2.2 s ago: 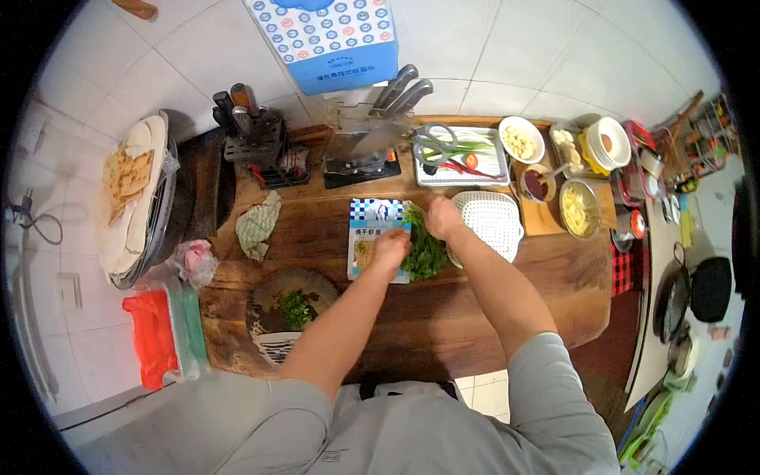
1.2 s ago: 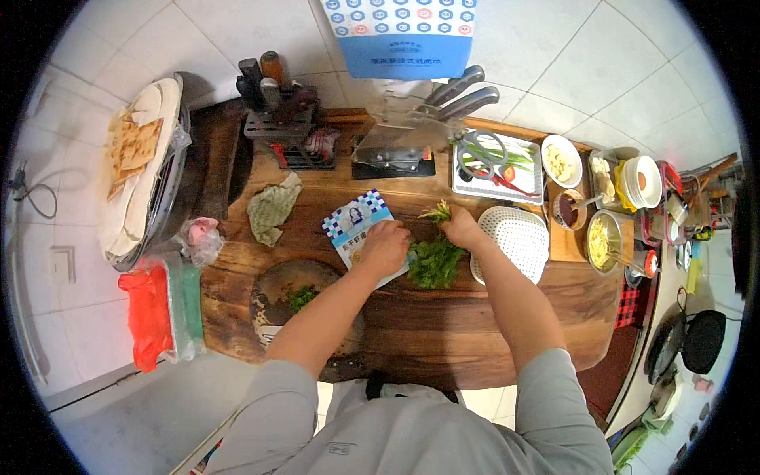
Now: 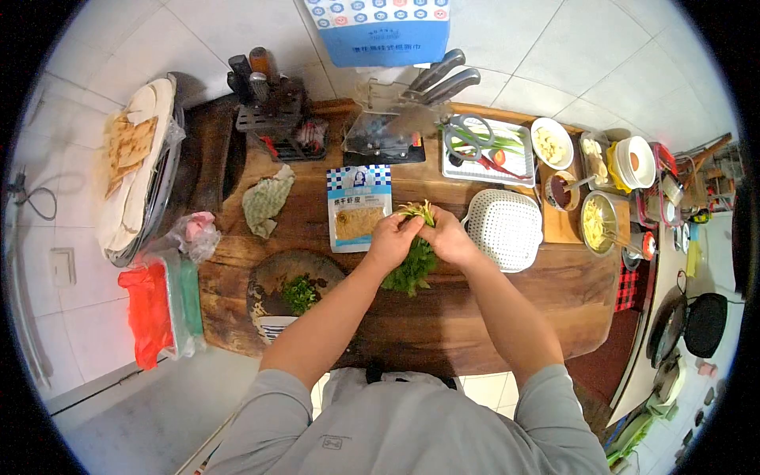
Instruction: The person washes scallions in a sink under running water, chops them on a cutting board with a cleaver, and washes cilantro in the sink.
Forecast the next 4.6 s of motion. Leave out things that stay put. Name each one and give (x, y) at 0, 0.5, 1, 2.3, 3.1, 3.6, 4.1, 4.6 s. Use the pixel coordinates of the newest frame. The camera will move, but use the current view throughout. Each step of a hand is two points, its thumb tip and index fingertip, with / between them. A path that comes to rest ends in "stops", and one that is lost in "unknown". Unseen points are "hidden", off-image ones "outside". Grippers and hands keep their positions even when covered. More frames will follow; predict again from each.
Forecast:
large cilantro bunch: (412, 258) (410, 275) (402, 296) (410, 266) (438, 223) (454, 223) (428, 235) (425, 237)
small cilantro bunch: hidden hidden hidden (382, 251) (337, 221) (335, 232) (353, 233) (379, 213)
left hand: (420, 219)/(421, 215) (413, 225)/(420, 217) (407, 262)/(414, 254) (373, 222)/(384, 218) (277, 200)/(288, 201) (302, 195)/(315, 195) (344, 202)/(349, 196) (364, 183)/(367, 179)
right hand: (415, 226)/(412, 215) (419, 243)/(420, 228) (414, 262)/(414, 256) (428, 236)/(421, 232) (487, 213)/(485, 204) (497, 208)/(497, 199) (451, 206)/(446, 200) (412, 192)/(417, 169)

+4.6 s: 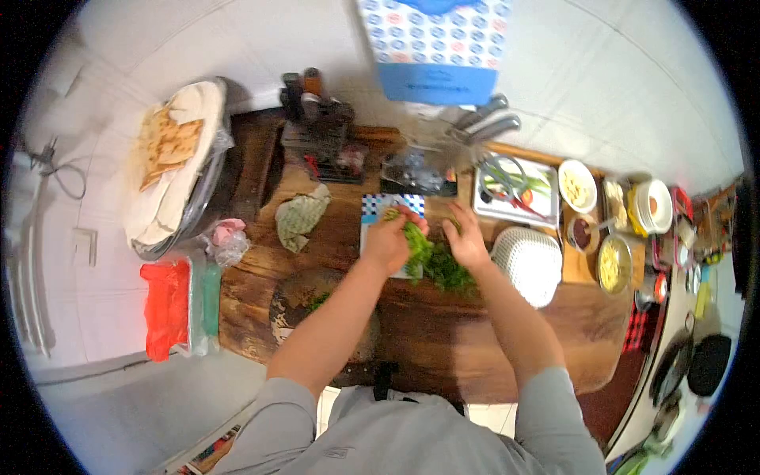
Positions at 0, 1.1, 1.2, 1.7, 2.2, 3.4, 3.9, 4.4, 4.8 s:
small cilantro bunch: (414, 243) outside outside outside outside outside stops
left hand: (403, 213)/(406, 210) outside outside outside outside outside outside stops
right hand: (445, 225)/(451, 204) outside outside outside outside outside stops

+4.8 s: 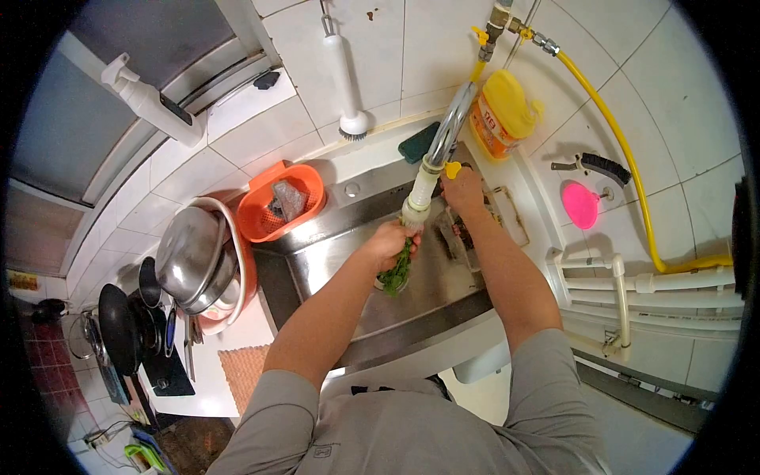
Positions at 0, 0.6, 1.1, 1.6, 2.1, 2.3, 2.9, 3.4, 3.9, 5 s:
small cilantro bunch: (398, 265) (390, 265) (388, 273) (393, 272) (388, 266) (389, 265) (399, 259) (399, 262) (391, 264) (402, 231)
left hand: (417, 230)/(421, 230) (411, 235)/(415, 228) (412, 241)/(418, 234) (406, 234)/(412, 237) (403, 237)/(408, 238) (403, 237)/(409, 237) (409, 241)/(419, 238) (409, 245)/(415, 253) (406, 250)/(412, 255) (369, 245)/(368, 243)
right hand: (444, 172)/(447, 179) (403, 220)/(400, 222) (400, 226)/(395, 228) (404, 222)/(400, 220) (407, 232)/(406, 233) (408, 231)/(406, 231) (408, 235)/(407, 239) (409, 234)/(407, 238) (402, 237)/(402, 235) (448, 201)/(441, 207)

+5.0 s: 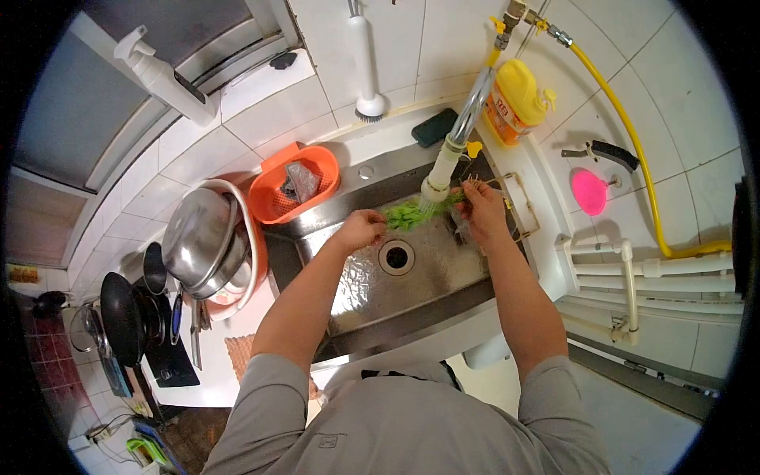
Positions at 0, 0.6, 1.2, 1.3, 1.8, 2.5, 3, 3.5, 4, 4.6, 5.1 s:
small cilantro bunch: (418, 213) (419, 236) (425, 230) (426, 231) (428, 221) (433, 233) (428, 215) (410, 209) (428, 225) (420, 219) (413, 215)
left hand: (384, 226)/(383, 225) (425, 222)/(428, 224) (432, 212)/(437, 215) (430, 209)/(433, 215) (429, 198)/(432, 198) (424, 187)/(431, 189) (401, 174)/(411, 176) (405, 191)/(414, 193) (426, 198)/(433, 194) (422, 194)/(430, 196) (408, 190)/(414, 185)
right hand: (465, 183)/(458, 189) (429, 212)/(427, 212) (436, 207)/(436, 208) (435, 208)/(436, 210) (433, 202)/(431, 195) (427, 205)/(422, 209) (429, 227)/(425, 227) (452, 223)/(454, 215) (436, 215)/(435, 215) (462, 159)/(466, 158) (418, 212)/(411, 211)

